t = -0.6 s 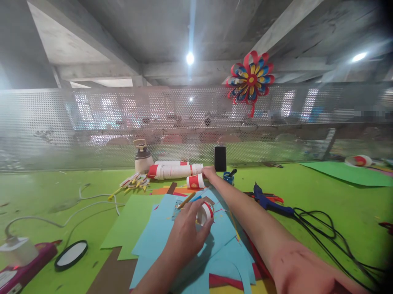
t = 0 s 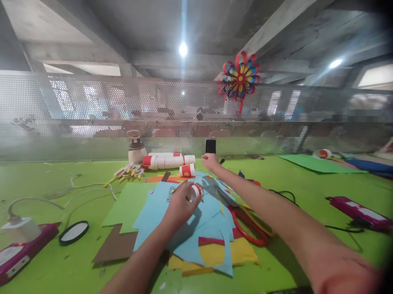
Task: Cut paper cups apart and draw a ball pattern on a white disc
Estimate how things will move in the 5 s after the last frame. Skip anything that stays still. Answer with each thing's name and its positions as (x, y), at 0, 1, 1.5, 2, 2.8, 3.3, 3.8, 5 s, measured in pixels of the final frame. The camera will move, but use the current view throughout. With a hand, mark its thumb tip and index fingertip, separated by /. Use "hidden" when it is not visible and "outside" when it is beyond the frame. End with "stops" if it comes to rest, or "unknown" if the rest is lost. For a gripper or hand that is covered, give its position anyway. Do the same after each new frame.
red-and-white paper cup base: (195, 193) (188, 188) (185, 187) (191, 188) (194, 182) (189, 174) (196, 178) (195, 183)
large scissors with red and yellow handles: (241, 215) (245, 217) (250, 194) (258, 189) (260, 201) (230, 197) (233, 200) (236, 201)
left hand: (199, 196)/(196, 184) (194, 189)/(190, 182) (188, 182)/(189, 188) (194, 188)/(190, 179) (196, 186)/(193, 176) (196, 182)/(181, 169) (204, 189)/(187, 170) (200, 186)/(194, 174)
right hand: (199, 159)/(201, 156) (249, 222)/(236, 203) (247, 208)/(243, 200) (250, 196)/(246, 193) (242, 197)/(236, 191) (212, 196)/(212, 191) (215, 203)/(215, 194) (217, 203)/(216, 196)

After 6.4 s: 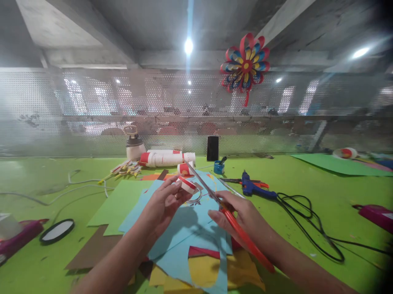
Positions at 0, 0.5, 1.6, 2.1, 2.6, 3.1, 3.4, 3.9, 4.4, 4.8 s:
red-and-white paper cup base: (186, 185) (184, 182) (173, 176) (175, 178) (175, 178) (176, 179) (177, 178) (176, 177) (178, 172) (191, 177)
left hand: (183, 181)/(186, 177) (180, 178)/(184, 170) (171, 172)/(174, 172) (170, 171)/(177, 174) (171, 170)/(179, 175) (171, 171)/(179, 175) (172, 170)/(179, 174) (174, 172)/(178, 173) (180, 177)/(176, 166) (196, 195)/(185, 167)
right hand: (208, 211)/(210, 204) (208, 212)/(209, 203) (205, 219)/(209, 220) (207, 220)/(208, 221) (207, 221)/(206, 217) (207, 221)/(208, 220) (206, 220)/(210, 222) (207, 220)/(207, 216) (208, 211)/(208, 205) (208, 215)/(207, 207)

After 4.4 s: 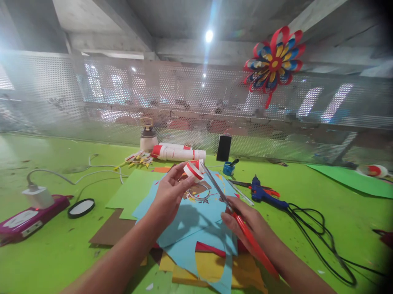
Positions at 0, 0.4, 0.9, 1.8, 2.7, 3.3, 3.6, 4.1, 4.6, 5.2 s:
red-and-white paper cup base: (194, 171) (208, 179) (209, 182) (206, 177) (207, 179) (204, 178) (205, 178) (205, 181) (206, 183) (203, 183)
large scissors with red and yellow handles: (236, 215) (237, 219) (236, 220) (237, 223) (238, 221) stops
left hand: (196, 177)/(191, 165) (211, 197)/(203, 169) (209, 198)/(206, 173) (207, 191)/(202, 167) (205, 189)/(202, 166) (202, 186)/(199, 165) (201, 185)/(200, 166) (200, 188)/(199, 169) (198, 184)/(202, 173) (196, 181)/(205, 174)
right hand: (220, 213)/(219, 206) (222, 218)/(219, 209) (223, 219)/(219, 215) (217, 221)/(220, 213) (219, 218)/(220, 206) (220, 219)/(220, 206) (219, 219)/(219, 204) (221, 220)/(222, 208) (219, 219)/(221, 203) (218, 220)/(222, 211)

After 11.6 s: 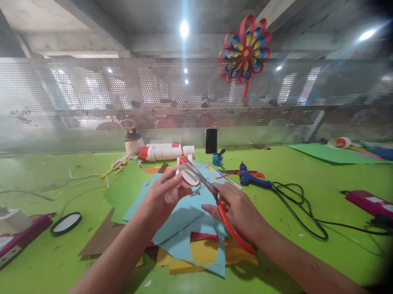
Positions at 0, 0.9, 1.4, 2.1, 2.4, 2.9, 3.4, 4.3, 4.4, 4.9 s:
left hand: (185, 174)/(191, 169) (182, 172)/(192, 176) (179, 170)/(190, 176) (185, 174)/(192, 170) (184, 174)/(193, 170) (184, 174)/(191, 175) (181, 174)/(189, 175) (176, 168)/(188, 173) (176, 168)/(186, 173) (175, 169)/(188, 181)
right hand: (204, 205)/(208, 190) (203, 206)/(208, 189) (204, 208)/(208, 191) (203, 205)/(208, 188) (205, 205)/(210, 191) (203, 207)/(207, 188) (204, 207)/(209, 197) (204, 209)/(209, 197) (203, 211)/(210, 199) (204, 211)/(207, 189)

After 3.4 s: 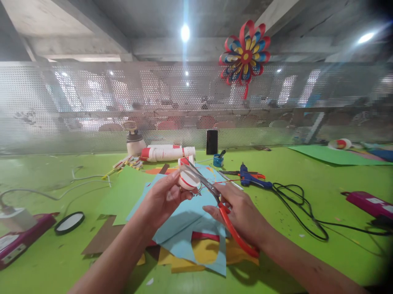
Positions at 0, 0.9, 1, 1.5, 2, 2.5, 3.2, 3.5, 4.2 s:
red-and-white paper cup base: (189, 178) (184, 176) (184, 176) (185, 180) (183, 179) (181, 177) (179, 181) (179, 180) (176, 181)
left hand: (183, 173)/(191, 175) (178, 168)/(190, 173) stops
right hand: (205, 206)/(211, 197) (205, 208)/(210, 197) (204, 211)/(211, 199) (206, 210)/(208, 189) (206, 211)/(208, 190) stops

